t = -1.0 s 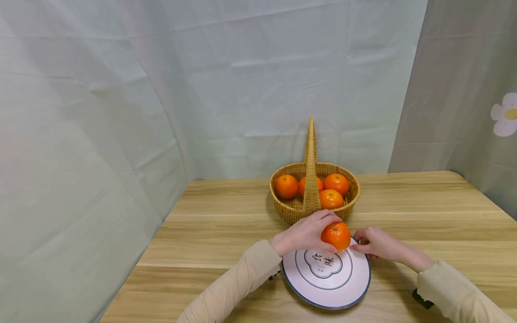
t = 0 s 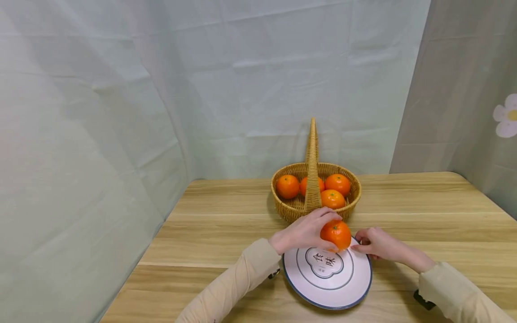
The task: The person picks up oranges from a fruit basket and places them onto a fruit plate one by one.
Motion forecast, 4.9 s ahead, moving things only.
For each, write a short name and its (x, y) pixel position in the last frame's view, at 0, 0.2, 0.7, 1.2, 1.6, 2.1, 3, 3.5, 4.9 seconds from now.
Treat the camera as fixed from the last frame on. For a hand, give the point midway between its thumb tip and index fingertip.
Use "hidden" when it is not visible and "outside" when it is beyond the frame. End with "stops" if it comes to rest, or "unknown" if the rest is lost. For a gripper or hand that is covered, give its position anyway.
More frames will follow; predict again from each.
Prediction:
left hand: (331, 235) (332, 234) (332, 233) (326, 231) (323, 231) (317, 230) (306, 225) (300, 222) (291, 208)

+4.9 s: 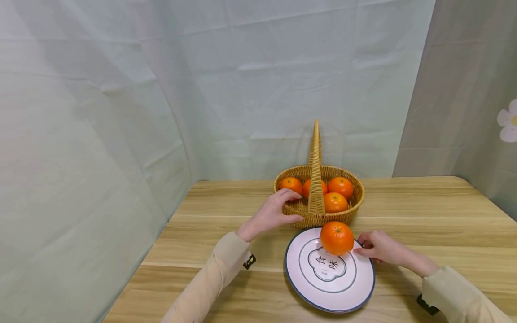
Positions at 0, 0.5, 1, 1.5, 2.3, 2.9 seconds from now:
left hand: (294, 210) (293, 207) (289, 202) (288, 197) (284, 190) unknown

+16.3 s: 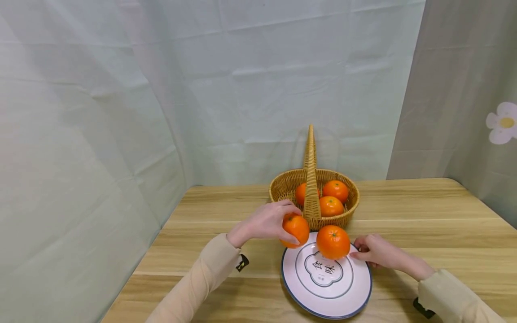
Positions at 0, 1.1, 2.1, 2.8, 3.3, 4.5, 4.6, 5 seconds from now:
orange: (295, 231) (299, 240) (302, 244) stops
left hand: (292, 231) (297, 241) (300, 247) (301, 245) (302, 247) (304, 251) stops

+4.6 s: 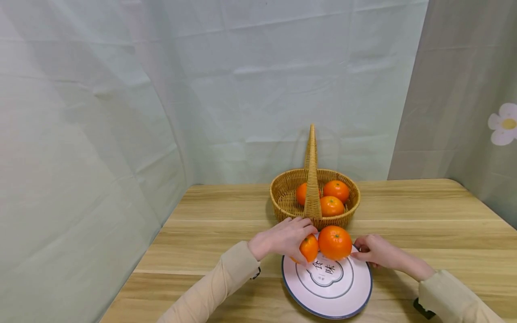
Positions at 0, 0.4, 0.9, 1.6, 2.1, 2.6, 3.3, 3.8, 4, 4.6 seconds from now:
left hand: (305, 252) (304, 252) (304, 246) (301, 238) (297, 234) (293, 233) (287, 236) (282, 240) (280, 242) (275, 250)

